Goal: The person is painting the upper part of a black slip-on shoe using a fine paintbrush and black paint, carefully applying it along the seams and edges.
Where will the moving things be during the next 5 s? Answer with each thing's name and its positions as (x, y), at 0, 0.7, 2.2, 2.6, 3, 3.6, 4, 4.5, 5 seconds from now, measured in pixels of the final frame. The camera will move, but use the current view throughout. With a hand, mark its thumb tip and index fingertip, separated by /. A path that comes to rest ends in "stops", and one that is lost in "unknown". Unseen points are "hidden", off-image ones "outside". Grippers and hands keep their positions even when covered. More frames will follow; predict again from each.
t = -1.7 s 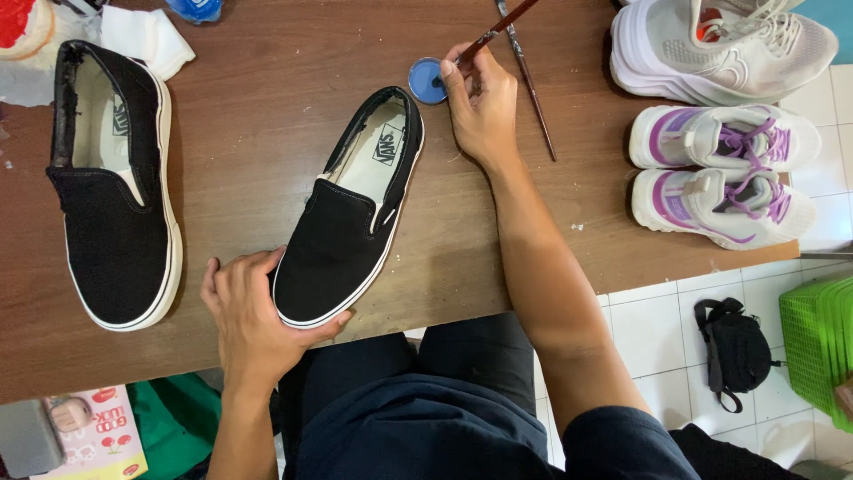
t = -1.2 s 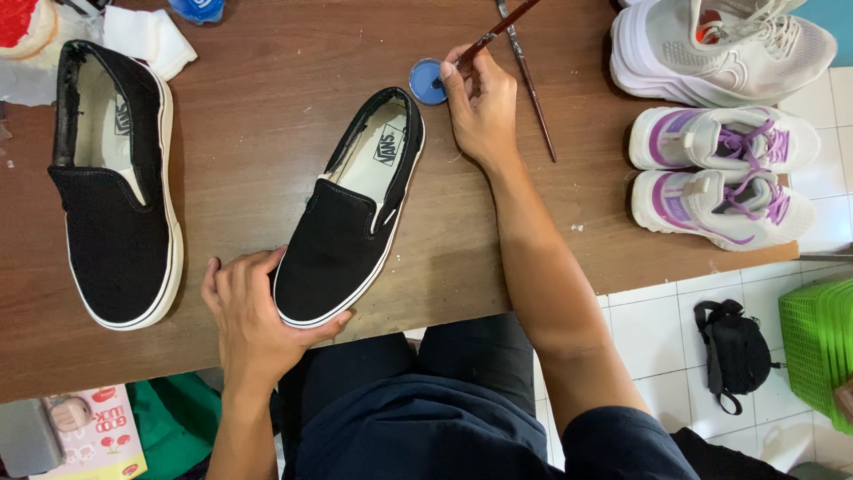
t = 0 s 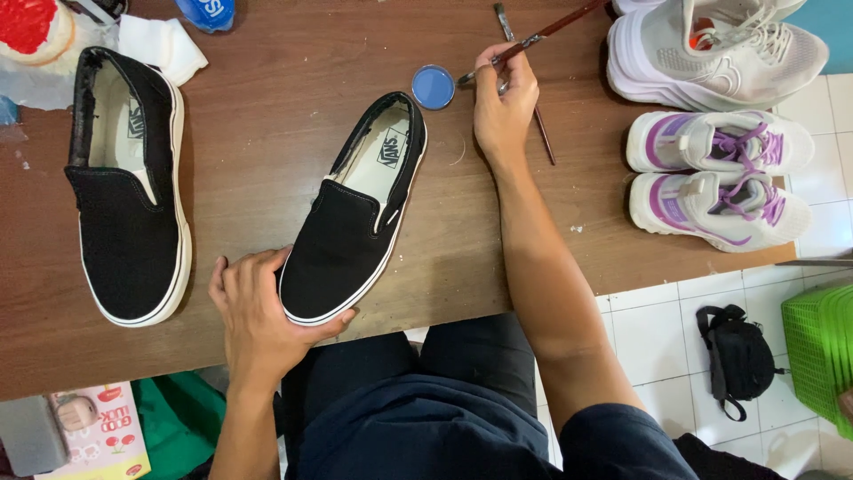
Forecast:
black Vans slip-on shoe: (353, 211) (353, 211) (364, 159) stops
long red-brown paintbrush: (532, 39) (554, 22) (578, 187) (571, 188) (547, 189) (513, 220) (502, 225) stops
left hand: (355, 312)/(287, 258) (354, 313)/(287, 257) (374, 265)/(289, 196) (385, 279)/(302, 196) (386, 282)/(299, 185) (387, 287)/(306, 183) stops
right hand: (488, 69)/(478, 66) (484, 57)/(480, 66) (486, 136)/(488, 133) (478, 144)/(480, 141) (436, 161)/(445, 155) (427, 187)/(424, 182) (418, 188)/(417, 184) (419, 190)/(413, 187) (413, 198)/(410, 200)

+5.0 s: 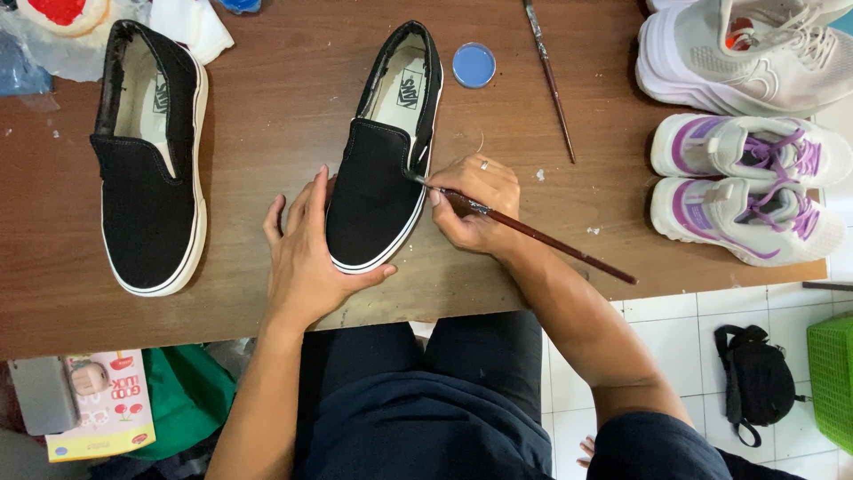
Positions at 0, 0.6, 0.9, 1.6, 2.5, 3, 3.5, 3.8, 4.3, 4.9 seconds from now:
right hand: (428, 187)/(425, 190) (431, 191)/(428, 189) (436, 189)/(431, 191) (437, 186)/(434, 189) (435, 187)/(434, 192) (442, 184)/(438, 188) (437, 188)/(434, 193) (436, 189)/(430, 189) (442, 172)/(432, 165) (440, 171)/(430, 163)

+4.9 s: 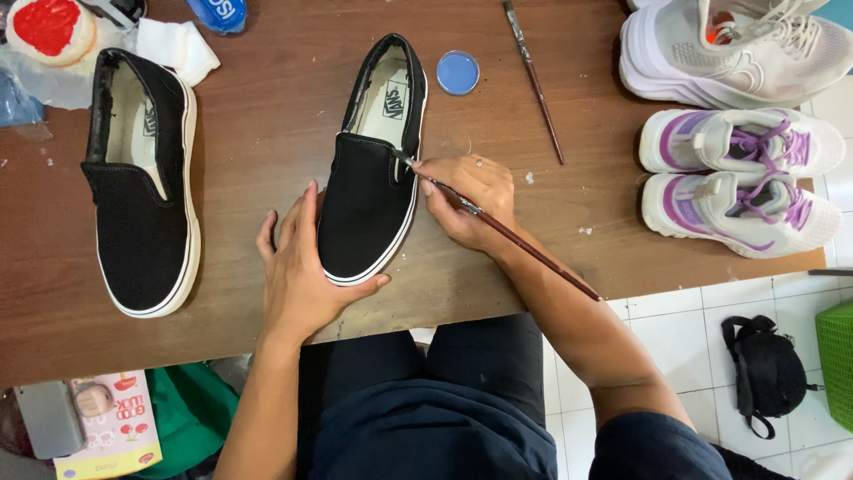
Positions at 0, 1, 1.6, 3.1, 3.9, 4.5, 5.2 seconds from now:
right hand: (425, 180)/(414, 173) (426, 186)/(417, 178) (419, 194)/(413, 193) (418, 177)/(408, 169) (418, 175)/(410, 168) (424, 180)/(414, 176) (423, 184)/(412, 180)

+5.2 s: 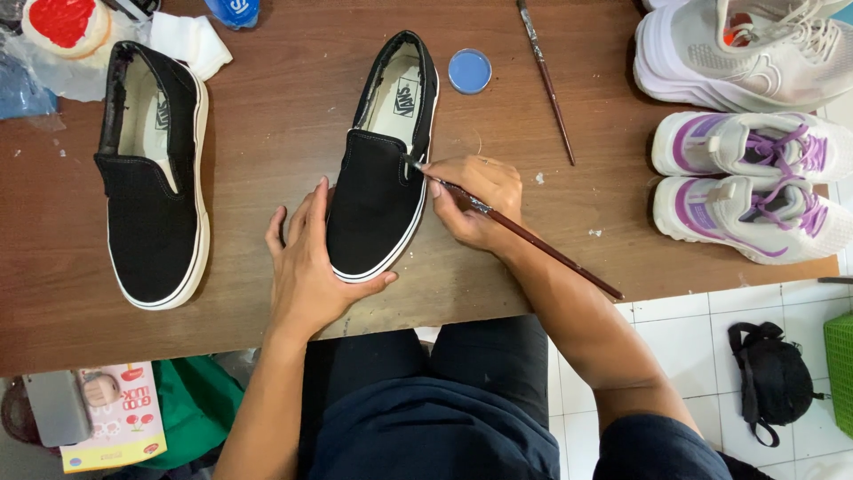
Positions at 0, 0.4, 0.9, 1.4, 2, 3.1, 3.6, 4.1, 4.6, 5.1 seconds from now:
long red-brown paintbrush: (510, 224) (515, 229) (519, 225) (530, 221) (534, 217) (531, 217) (505, 219) (495, 215) (510, 216) (495, 214)
right hand: (434, 182)/(423, 179) (427, 194)/(418, 192) (433, 195)/(424, 200) (439, 192)/(431, 197) (441, 193)/(432, 196) (437, 192)/(430, 196) (436, 176)/(426, 169) (426, 173)/(417, 163) (433, 172)/(425, 160) (425, 172)/(414, 162)

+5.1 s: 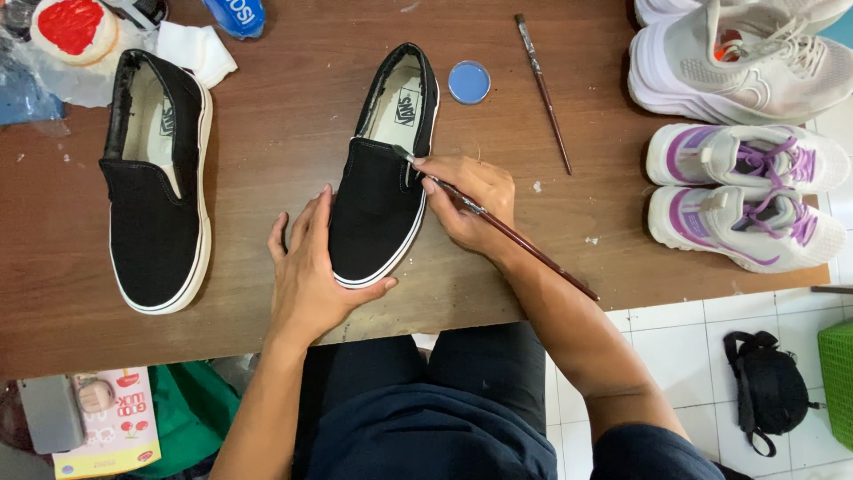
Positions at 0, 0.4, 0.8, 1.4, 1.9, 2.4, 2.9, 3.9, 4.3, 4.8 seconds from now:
black Vans slip-on shoe: (384, 167) (382, 168) (388, 187) (388, 193) stops
long red-brown paintbrush: (493, 220) (532, 217) (555, 207) (541, 226) (525, 236) (522, 229) (524, 231) (518, 243) (523, 234) (527, 226)
left hand: (399, 287)/(328, 187) (402, 285)/(324, 198) (461, 324)/(374, 244) (391, 288)/(290, 190) (371, 247)/(272, 147) stops
right hand: (425, 178)/(414, 169) (460, 166)/(453, 157) (485, 151)/(491, 144) (440, 187)/(438, 179) (419, 200)/(417, 194) (417, 194)/(411, 186) (420, 193)/(414, 185) (428, 187)/(422, 181) (425, 191)/(418, 185) (426, 184)/(419, 179)

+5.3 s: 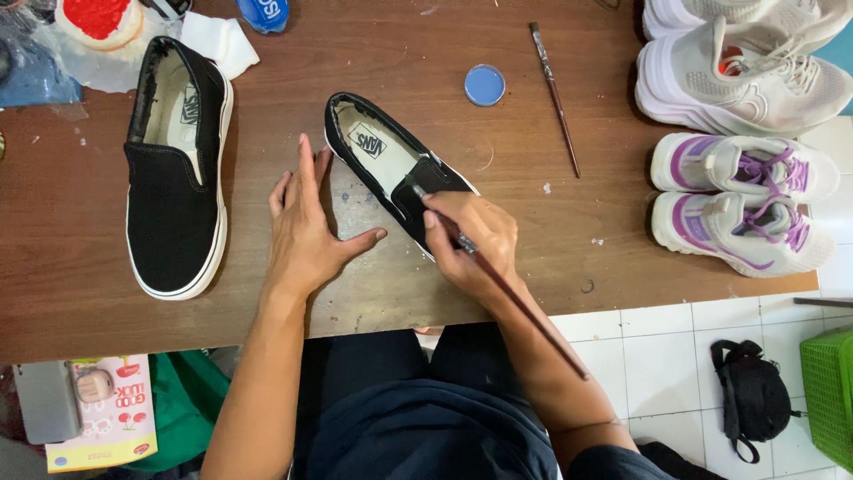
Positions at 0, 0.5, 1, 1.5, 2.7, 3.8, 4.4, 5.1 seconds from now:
long red-brown paintbrush: (497, 279) (488, 290) (482, 288) (487, 294) (513, 269) (505, 275) (510, 269) (512, 265)
right hand: (428, 213)/(421, 206) (417, 229)/(411, 227) (418, 225)/(411, 225) (415, 235)/(408, 236) (435, 209)/(427, 205) (424, 214)/(420, 208) (427, 215)/(420, 209) (438, 202)/(429, 196)

